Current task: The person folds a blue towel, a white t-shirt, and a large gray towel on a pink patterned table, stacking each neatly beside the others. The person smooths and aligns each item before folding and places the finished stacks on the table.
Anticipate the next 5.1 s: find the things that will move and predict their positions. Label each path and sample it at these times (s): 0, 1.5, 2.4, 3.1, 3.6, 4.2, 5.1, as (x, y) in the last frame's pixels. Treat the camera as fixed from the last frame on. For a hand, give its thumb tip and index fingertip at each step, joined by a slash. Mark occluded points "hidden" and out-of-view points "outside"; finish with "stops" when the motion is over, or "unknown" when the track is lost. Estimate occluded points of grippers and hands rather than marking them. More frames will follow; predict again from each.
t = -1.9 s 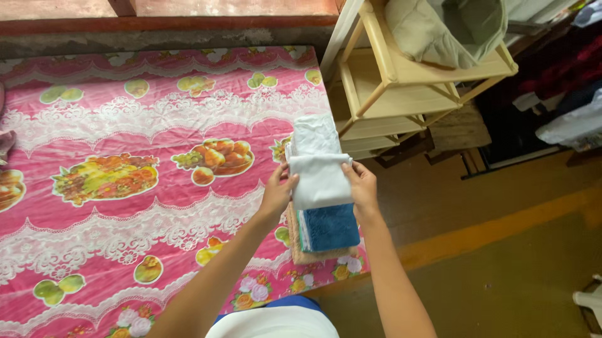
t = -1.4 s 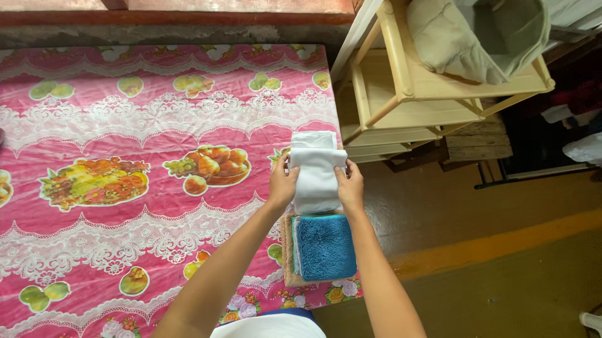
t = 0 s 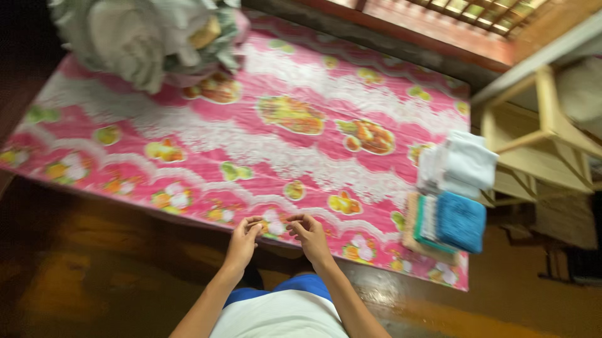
large gray towel: (141, 23) (141, 23) outside (151, 24) (182, 45) (206, 129) (219, 144)
left hand: (259, 225)/(261, 220) (156, 99)/(161, 93) outside (139, 98)/(153, 101) (91, 34)/(156, 45) (185, 121)/(199, 130) (77, 124)/(131, 113)
right hand: (292, 222)/(288, 220) (196, 139)/(196, 139) (183, 68)/(183, 68) (209, 72)/(194, 60) (258, 150)/(249, 136) (271, 162)/(255, 156) (290, 182)/(285, 176)

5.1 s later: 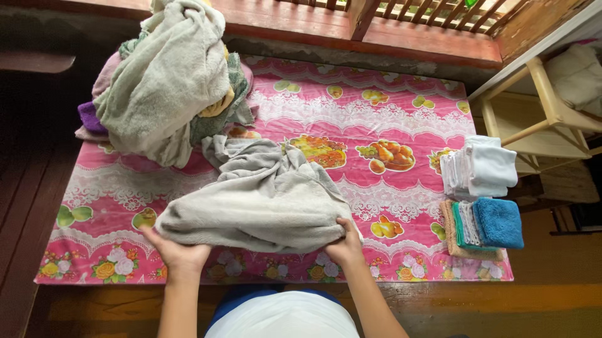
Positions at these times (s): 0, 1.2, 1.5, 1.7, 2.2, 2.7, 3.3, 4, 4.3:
large gray towel: (262, 202) (262, 169) (276, 174) (270, 187) (274, 183) (261, 182) (247, 195) stops
left hand: (137, 230)/(177, 200) (180, 196)/(191, 190) (177, 204)/(188, 194) (208, 219)/(195, 209) (196, 206)/(204, 198) (99, 167)/(128, 163) (101, 253)/(108, 242) (123, 262)/(112, 265) (208, 233)/(188, 214)
right hand: (338, 220)/(328, 214) (371, 197)/(371, 187) (389, 222)/(387, 216) (345, 232)/(362, 230) (230, 234)/(227, 218) (244, 230)/(246, 214) (288, 233)/(274, 223) (296, 264)/(287, 247) (320, 249)/(318, 236)

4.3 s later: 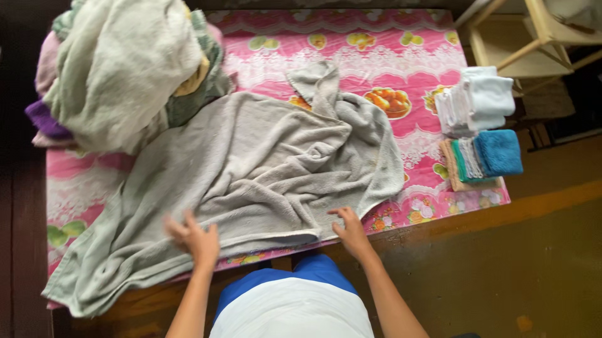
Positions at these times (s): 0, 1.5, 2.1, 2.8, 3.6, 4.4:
folded white t-shirt: (489, 100) (489, 100) (489, 100) (494, 114) (452, 48) (412, 30)
stack of folded white clothes: (461, 107) (461, 107) (461, 107) (472, 115) (432, 52) (397, 36)
large gray towel: (249, 183) (253, 182) (276, 180) stops
left hand: (213, 226)/(187, 211) (337, 228)/(331, 207) (447, 174)/(437, 163) (492, 110)/(451, 117) (454, 48)/(421, 56) (411, 39)/(371, 54)
right hand: (333, 226)/(329, 213) (432, 209)/(432, 203) (581, 154)/(572, 148) (519, 108)/(496, 107) (471, 45)/(451, 51) (432, 41)/(420, 45)

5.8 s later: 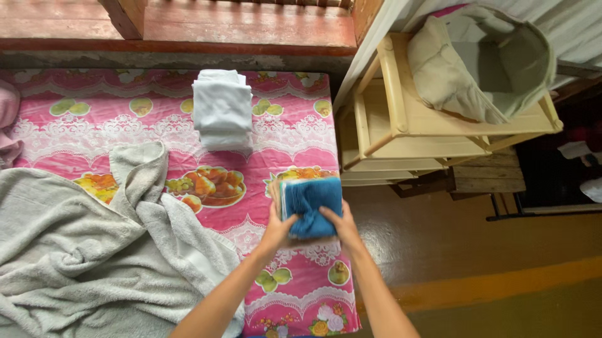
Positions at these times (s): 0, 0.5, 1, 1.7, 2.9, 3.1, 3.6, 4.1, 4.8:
towel stack with blue top: (309, 208) (292, 119) (283, 115) stops
large gray towel: (99, 253) (99, 253) (99, 253) (99, 253) (92, 260) (97, 254) (110, 265) (134, 253) (104, 260)
left hand: (297, 217)/(276, 198) (278, 126)/(267, 117) (257, 137)/(256, 133) (202, 316)/(195, 291) (162, 324)/(165, 316) (169, 267)/(172, 261) (206, 237)/(197, 215) (209, 178)/(219, 169) (229, 217)/(237, 213)
right hand: (323, 209)/(332, 197) (311, 122)/(308, 119) (302, 136)/(310, 132) (246, 280)/(252, 269) (298, 285)/(298, 277) (307, 270)/(309, 264) (240, 244)/(249, 225) (303, 251)/(308, 244) (239, 227)/(237, 218)

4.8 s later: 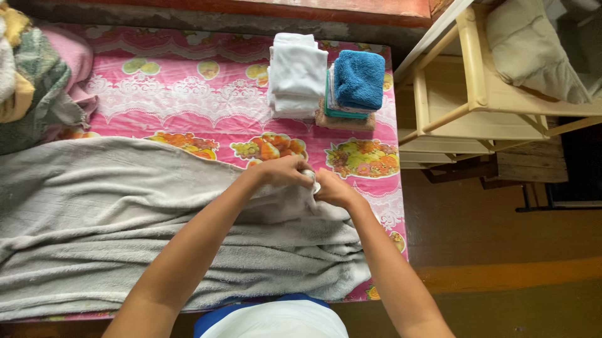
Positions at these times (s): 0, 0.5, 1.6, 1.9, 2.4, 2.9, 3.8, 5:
large gray towel: (169, 225) (190, 231) (208, 218) (206, 216) (203, 227) (217, 220) (203, 222) (208, 221)
left hand: (308, 185)/(310, 182) (277, 163)/(282, 155) (267, 307)/(273, 286) (272, 300)/(274, 286) (283, 323)/(298, 300) (265, 321)/(287, 301) (262, 268)/(268, 256) (277, 251)/(281, 229)
right hand: (311, 197)/(308, 188) (385, 160)/(391, 160) (378, 262)/(372, 261) (368, 246)/(363, 246) (389, 272)/(385, 259) (402, 288)/(398, 284) (379, 254)/(381, 247) (335, 264)/(340, 249)

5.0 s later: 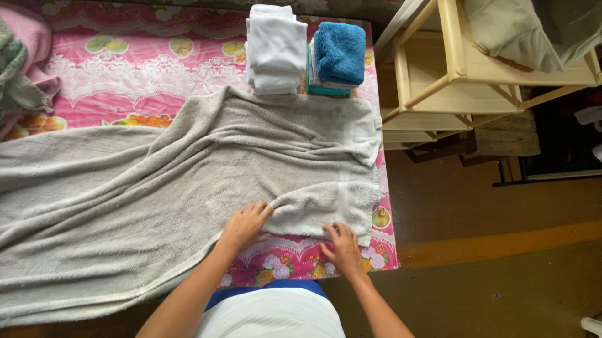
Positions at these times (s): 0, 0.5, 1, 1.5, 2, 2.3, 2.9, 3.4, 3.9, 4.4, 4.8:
large gray towel: (193, 202) (202, 203) (160, 214) (160, 214) (160, 214) (160, 214) (160, 214) (160, 214) (160, 214) (163, 217) (156, 222)
pile of unfolded laundry: (24, 66) (24, 66) (24, 66) (24, 66) (24, 66) (24, 66) (24, 66) outside outside outside outside
left hand: (264, 230)/(269, 208) (285, 290)/(289, 280) (202, 272)/(201, 259) (60, 305)/(47, 299) (25, 296)/(12, 286) (6, 262)/outside outside outside outside outside outside
right hand: (323, 241)/(328, 226) (364, 262)/(366, 258) (266, 260)/(260, 248) (183, 267)/(178, 252) (139, 268)/(138, 251) (74, 241)/(73, 224) outside outside outside (43, 178)/(48, 164) (17, 180)/(19, 172)

